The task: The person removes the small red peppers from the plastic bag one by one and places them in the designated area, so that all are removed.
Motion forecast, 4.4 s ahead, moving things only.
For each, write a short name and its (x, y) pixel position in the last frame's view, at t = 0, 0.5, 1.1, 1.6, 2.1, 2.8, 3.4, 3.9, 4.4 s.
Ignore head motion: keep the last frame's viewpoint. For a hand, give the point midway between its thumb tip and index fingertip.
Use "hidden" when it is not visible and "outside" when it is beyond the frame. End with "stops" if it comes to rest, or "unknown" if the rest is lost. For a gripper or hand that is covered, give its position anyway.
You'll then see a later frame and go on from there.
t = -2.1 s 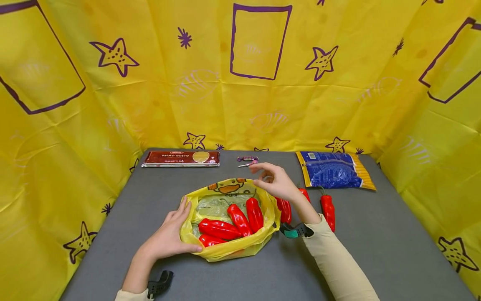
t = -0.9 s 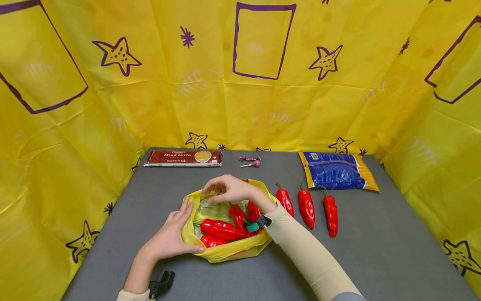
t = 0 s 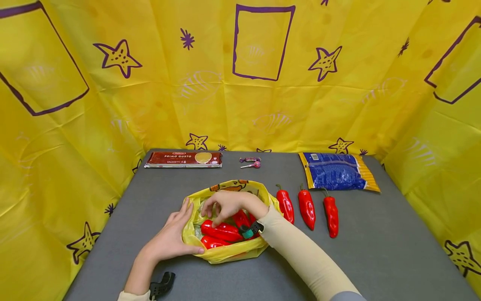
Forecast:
red pepper: (222, 231) (221, 231) (221, 230) (222, 226) (225, 223) (229, 219) (229, 212) (232, 205) (248, 201)
right hand: (203, 224) (202, 231) (203, 228) (203, 224) (205, 221) (210, 217) (210, 207) (216, 196) (233, 189)

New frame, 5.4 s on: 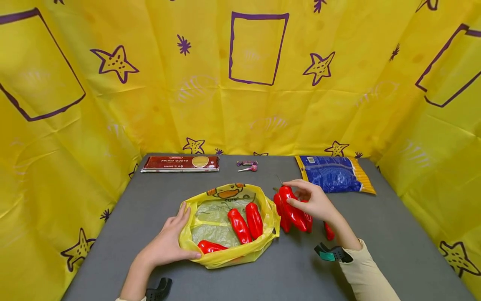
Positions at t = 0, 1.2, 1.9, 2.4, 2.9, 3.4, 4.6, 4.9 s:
red pepper: (292, 208) (355, 215) (352, 216) (351, 216) (352, 216) stops
right hand: (284, 194) (351, 203) (348, 203) (348, 203) (347, 202) (350, 202) (331, 192) (300, 188)

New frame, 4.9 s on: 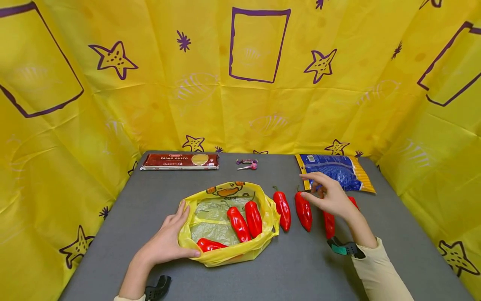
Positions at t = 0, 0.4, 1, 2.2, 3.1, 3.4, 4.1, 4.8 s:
red pepper: (211, 246) (211, 246) (211, 246) (213, 248) (213, 250) (216, 246) (227, 231) (237, 214)
right hand: (299, 187) (249, 191) (205, 208) (199, 253) (200, 256) (200, 250) (207, 228) (225, 201)

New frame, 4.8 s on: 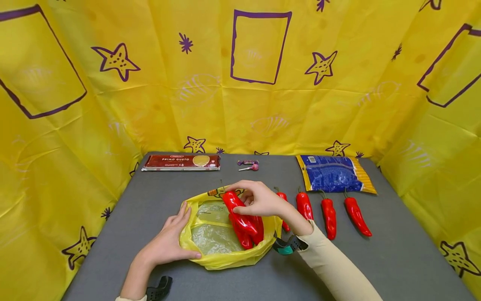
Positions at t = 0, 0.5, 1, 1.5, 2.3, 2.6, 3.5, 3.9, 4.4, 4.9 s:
red pepper: (239, 214) (280, 213) (300, 231) (303, 242) (299, 244) (301, 243) (300, 237) stops
right hand: (227, 202) (271, 201) (295, 216) (297, 228) (292, 230) (293, 228) (275, 204) (252, 197) (232, 188) (220, 193)

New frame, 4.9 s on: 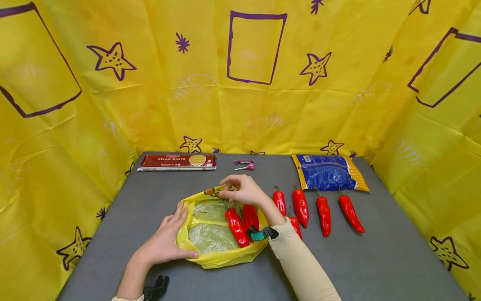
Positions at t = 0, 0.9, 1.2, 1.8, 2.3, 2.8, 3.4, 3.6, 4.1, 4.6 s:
red pepper: (237, 227) (236, 229) (234, 229) (234, 228) (232, 227) (230, 220) (233, 211) (236, 209) (254, 206) (291, 215)
right hand: (217, 192) (221, 218) (220, 225) (218, 223) (218, 219) (218, 209) (222, 199) (226, 197) (246, 192) (284, 201)

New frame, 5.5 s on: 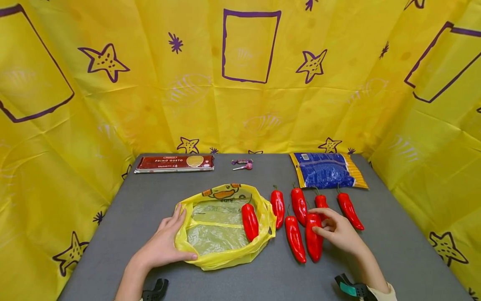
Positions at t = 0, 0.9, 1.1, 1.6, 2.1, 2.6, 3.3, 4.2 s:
right hand: (309, 222) (312, 227) (311, 227) (312, 223) (305, 206) (263, 194) (224, 190) (236, 205)

